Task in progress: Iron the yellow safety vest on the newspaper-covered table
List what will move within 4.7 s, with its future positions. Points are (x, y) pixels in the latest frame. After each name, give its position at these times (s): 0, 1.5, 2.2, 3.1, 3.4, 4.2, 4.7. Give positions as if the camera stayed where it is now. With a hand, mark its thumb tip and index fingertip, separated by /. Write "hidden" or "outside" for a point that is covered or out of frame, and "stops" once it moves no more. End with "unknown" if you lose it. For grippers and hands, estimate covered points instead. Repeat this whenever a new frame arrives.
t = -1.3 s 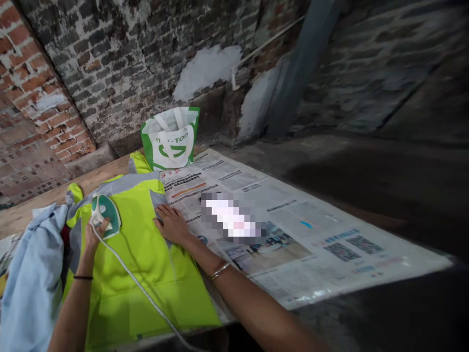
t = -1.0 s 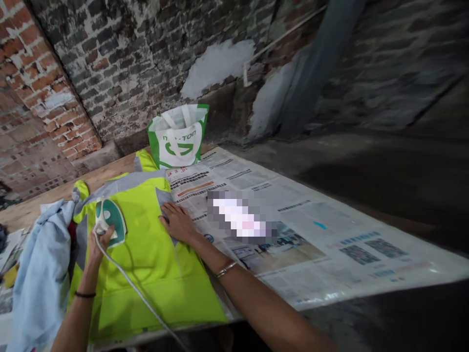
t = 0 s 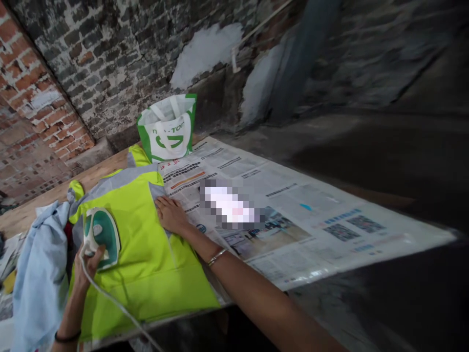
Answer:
green and white iron: (100, 238) (130, 195) (105, 251) (115, 234) (108, 208) (132, 194) (124, 242)
left hand: (103, 247)/(98, 247) (137, 199)/(132, 199) (108, 263)/(102, 259) (120, 244)/(114, 239) (113, 209)/(108, 212) (136, 193)/(133, 195) (124, 254)/(116, 246)

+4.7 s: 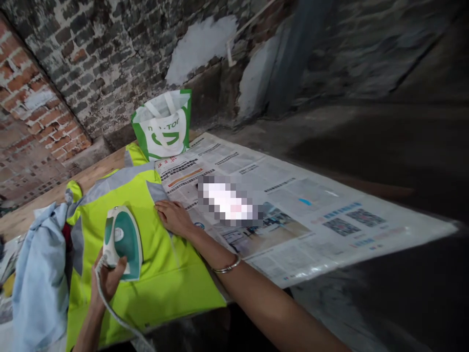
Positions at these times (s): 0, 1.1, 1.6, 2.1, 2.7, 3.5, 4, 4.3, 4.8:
green and white iron: (122, 242) (94, 233) (100, 239) (114, 205) (133, 208) (146, 244) (114, 204) (106, 243) (102, 213)
left hand: (123, 255)/(115, 246) (94, 238)/(90, 239) (102, 248)/(97, 248) (119, 205)/(113, 208) (139, 213)/(133, 212) (152, 260)/(140, 246) (118, 204)/(115, 207) (109, 257)/(104, 254) (105, 214)/(101, 218)

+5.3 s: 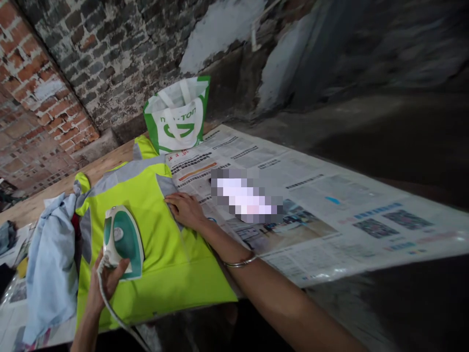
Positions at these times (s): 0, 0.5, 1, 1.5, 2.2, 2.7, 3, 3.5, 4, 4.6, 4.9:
green and white iron: (122, 242) (122, 195) (141, 217) (142, 205) (143, 191) (139, 236) (142, 245) (138, 240) (129, 218) (132, 215) (144, 248)
left hand: (124, 256)/(118, 250) (125, 195)/(122, 197) (147, 226)/(137, 220) unknown
right hand: (172, 206)/(163, 202) (167, 215)/(165, 203) (177, 217)/(171, 208) (177, 216)/(170, 207) (180, 218)/(173, 209) (181, 221)/(173, 213) (158, 212)/(157, 211) (128, 233)/(118, 223) (112, 215)/(121, 204) (117, 218)/(128, 206) (131, 253)/(138, 237)

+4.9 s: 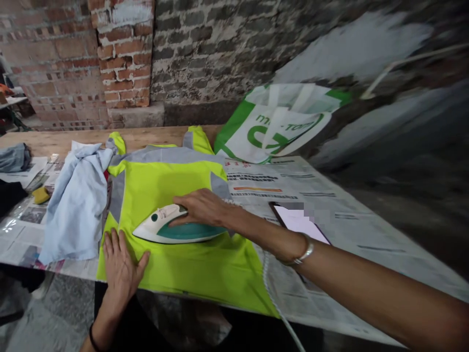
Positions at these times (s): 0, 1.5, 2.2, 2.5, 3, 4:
green and white iron: (178, 224) (179, 206) (184, 162) (178, 195) (160, 171) (176, 179)
right hand: (168, 223)/(178, 212) (167, 200)/(177, 190) (171, 156)/(183, 150) (167, 191)/(176, 182) (147, 163)/(159, 158) (164, 174)/(174, 165)

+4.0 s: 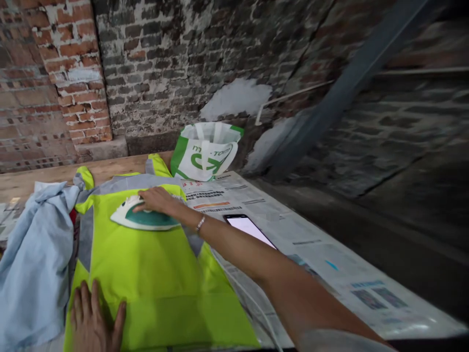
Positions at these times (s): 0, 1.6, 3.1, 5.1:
green and white iron: (144, 213) (147, 196) (152, 264) (150, 209)
right hand: (131, 210)/(140, 199) (135, 194)/(143, 186) (141, 265)/(148, 245) (139, 207)/(147, 199)

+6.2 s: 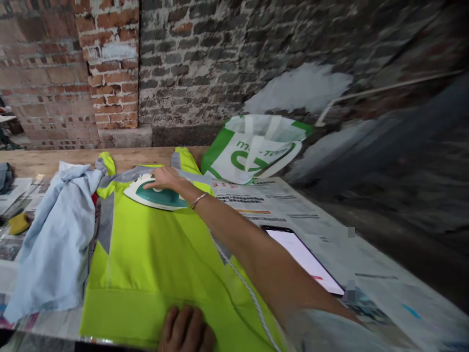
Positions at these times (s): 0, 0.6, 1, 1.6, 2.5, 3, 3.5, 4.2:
green and white iron: (155, 192) (168, 245) (172, 187) (181, 263) (177, 223) (174, 223) (174, 220) (165, 197)
right hand: (142, 187)/(151, 180) (157, 240)/(165, 225) (159, 179)/(172, 173) (166, 258)/(174, 243) (155, 214)/(161, 210) (159, 217)/(166, 212) (158, 209)/(168, 206) (152, 185)/(165, 182)

